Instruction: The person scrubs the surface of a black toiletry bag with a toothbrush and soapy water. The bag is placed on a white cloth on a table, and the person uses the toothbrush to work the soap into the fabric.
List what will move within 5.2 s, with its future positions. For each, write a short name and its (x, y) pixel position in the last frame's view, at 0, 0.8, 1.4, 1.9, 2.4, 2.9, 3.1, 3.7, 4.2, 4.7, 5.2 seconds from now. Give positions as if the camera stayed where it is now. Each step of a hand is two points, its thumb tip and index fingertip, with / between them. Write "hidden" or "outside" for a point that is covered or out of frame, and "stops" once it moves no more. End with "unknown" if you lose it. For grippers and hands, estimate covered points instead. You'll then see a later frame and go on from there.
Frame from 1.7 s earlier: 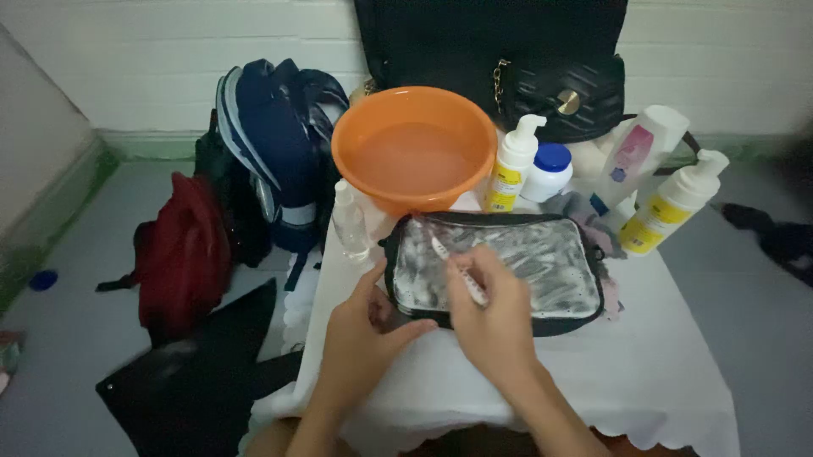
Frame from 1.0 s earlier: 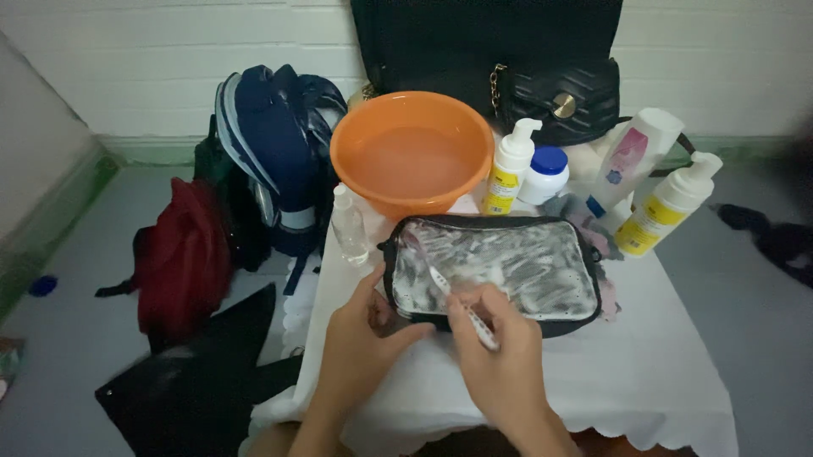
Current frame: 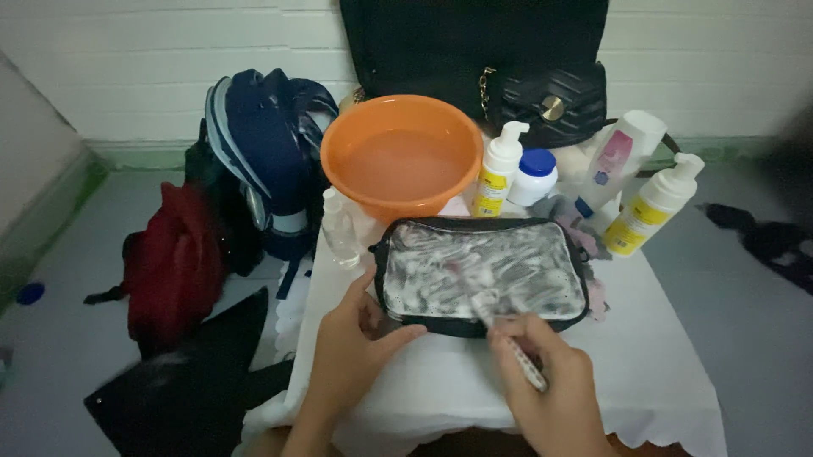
white and pink toothbrush: (500, 330) (581, 350) (578, 379) (579, 384) (564, 372) (480, 372) (483, 372) (589, 343) (550, 322) (508, 318) (484, 299)
right hand: (499, 348)/(497, 341) (585, 355)/(584, 357) (593, 407)/(593, 401) outside/(609, 443) (563, 387)/(565, 380) (488, 393)/(483, 379) (487, 385)/(487, 376) (591, 355)/(592, 344) (550, 333)/(547, 321) (504, 332)/(503, 319) (491, 317)/(489, 305)

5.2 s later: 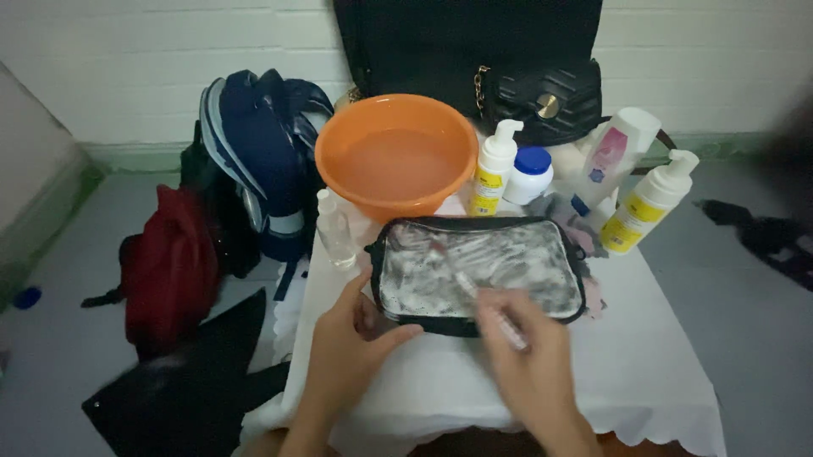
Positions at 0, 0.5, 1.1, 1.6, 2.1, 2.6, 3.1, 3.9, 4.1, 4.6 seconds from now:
white and pink toothbrush: (479, 297) (496, 310) (452, 299) (432, 317) (416, 309) (425, 334) (516, 354) (619, 377) stops
right hand: (486, 315)/(484, 303) (493, 318)/(496, 310) (452, 315)/(455, 307) (432, 327)/(435, 332) (414, 322)/(418, 322) (427, 349)/(430, 337) (522, 374)/(519, 365) (622, 397)/(619, 385) (628, 390)/(625, 389) (632, 393)/(630, 378)

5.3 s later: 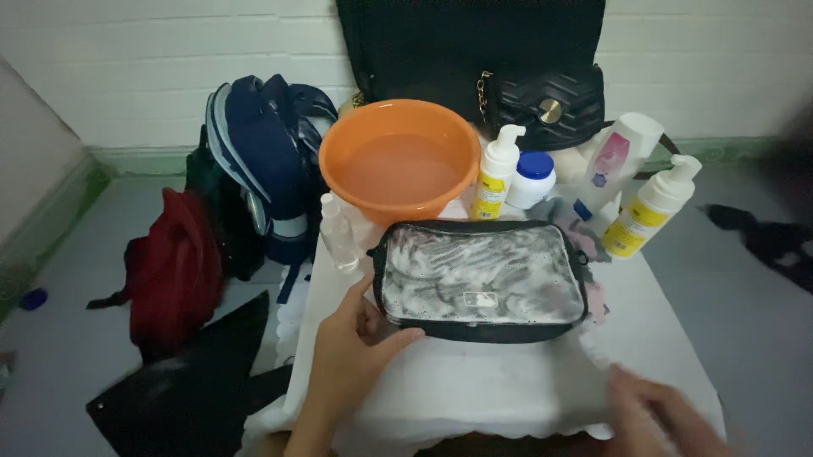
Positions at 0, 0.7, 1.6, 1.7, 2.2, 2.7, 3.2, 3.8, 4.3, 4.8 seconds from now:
white and pink toothbrush: (614, 374) (611, 377) (543, 371) (524, 379) (526, 365) (570, 371) (506, 369) (497, 345) (454, 341) (479, 328)
right hand: (626, 402)/(624, 379) (624, 403)/(623, 384) (560, 418)/(555, 394) (530, 409)/(528, 391) (539, 381)/(531, 369) (585, 398)/(585, 384) (508, 378)/(508, 363) (502, 358)/(496, 347) (461, 360)/(457, 345) (473, 336)/(468, 331)

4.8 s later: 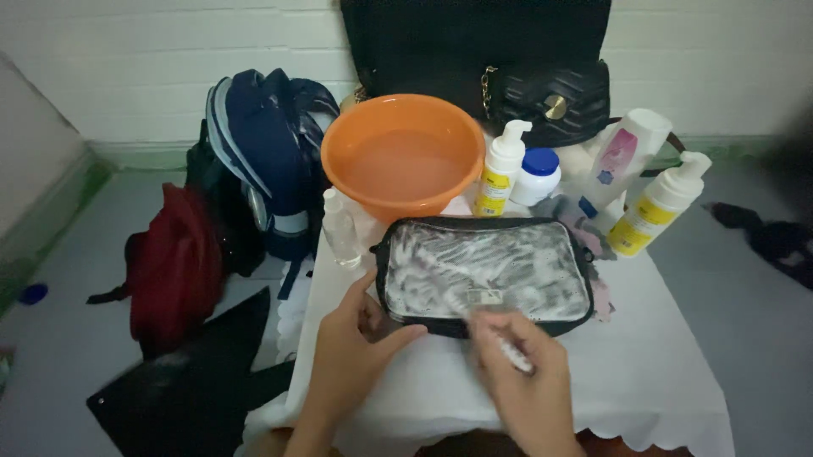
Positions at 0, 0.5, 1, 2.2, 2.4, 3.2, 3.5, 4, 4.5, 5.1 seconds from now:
white and pink toothbrush: (483, 325) (545, 342) (573, 348) (549, 325) (546, 323) (524, 307) (520, 292) (506, 300) (506, 342) (588, 359)
right hand: (477, 333)/(471, 329) (552, 357)/(544, 350) (578, 365)/(574, 359) (552, 340)/(549, 329) (547, 337)/(546, 326) (517, 314)/(515, 315) (521, 301)/(521, 296) (505, 307)/(502, 299) (516, 365)/(511, 348) (598, 368)/(591, 368)

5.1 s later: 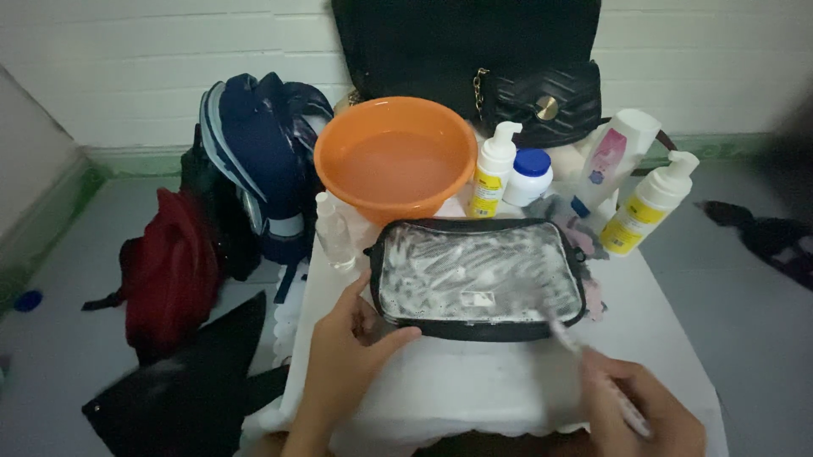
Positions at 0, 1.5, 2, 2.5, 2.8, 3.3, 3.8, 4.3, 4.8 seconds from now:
white and pink toothbrush: (583, 355) (604, 378) (545, 369) (453, 347) (460, 379) (433, 372) (415, 379) (421, 381) (480, 357)
left hand: (415, 337)/(369, 267) (414, 333)/(370, 266) (414, 336)/(368, 269) (413, 334)/(374, 271) (413, 339)/(368, 265) (406, 334)/(371, 273) (408, 336)/(371, 279) (413, 332)/(390, 298) (411, 335)/(371, 280)
right hand: (594, 364)/(587, 365) (631, 404)/(630, 392) (555, 384)/(552, 371) (462, 367)/(454, 351) (471, 396)/(468, 386) (439, 388)/(440, 375) (417, 379)/(418, 359) (430, 416)/(429, 403) (485, 370)/(484, 354)

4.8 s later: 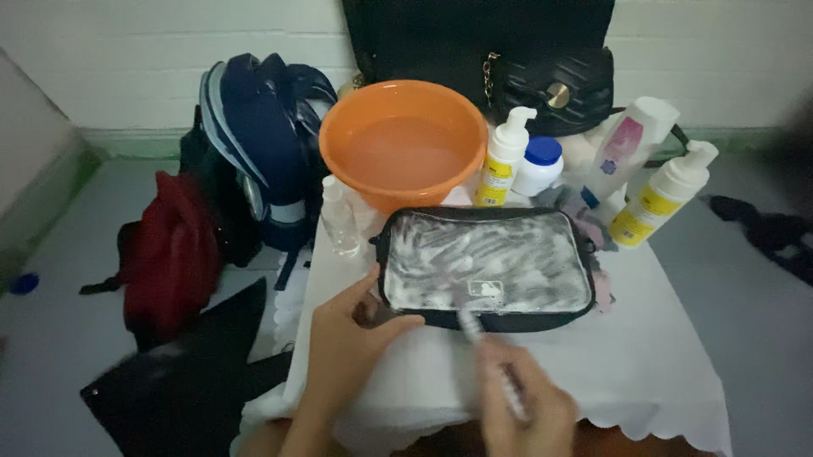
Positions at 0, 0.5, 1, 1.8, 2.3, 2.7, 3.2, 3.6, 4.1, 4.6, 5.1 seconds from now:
white and pink toothbrush: (485, 348) (559, 349) (524, 327) (470, 328) (368, 262) (366, 266) (381, 255) (384, 272) (382, 267) (382, 259) (386, 261)
left hand: (416, 324)/(376, 268) (416, 322)/(376, 264) (466, 377)/(454, 317) (473, 346)/(479, 304) (337, 250)/(357, 260) (326, 249)/(348, 268) (352, 251)/(372, 259) (350, 254)/(369, 278) (349, 252)/(371, 272) (347, 251)/(370, 264) (358, 256)/(376, 265)
right hand: (490, 361)/(489, 345) (564, 366)/(563, 348) (504, 330)/(525, 312) (479, 400)/(486, 314) (663, 221)/(624, 234) (636, 222)/(599, 244) (624, 226)/(597, 249) (609, 235)/(594, 244) (603, 235)/(592, 251) (600, 235)/(589, 244) (602, 237)/(594, 250)

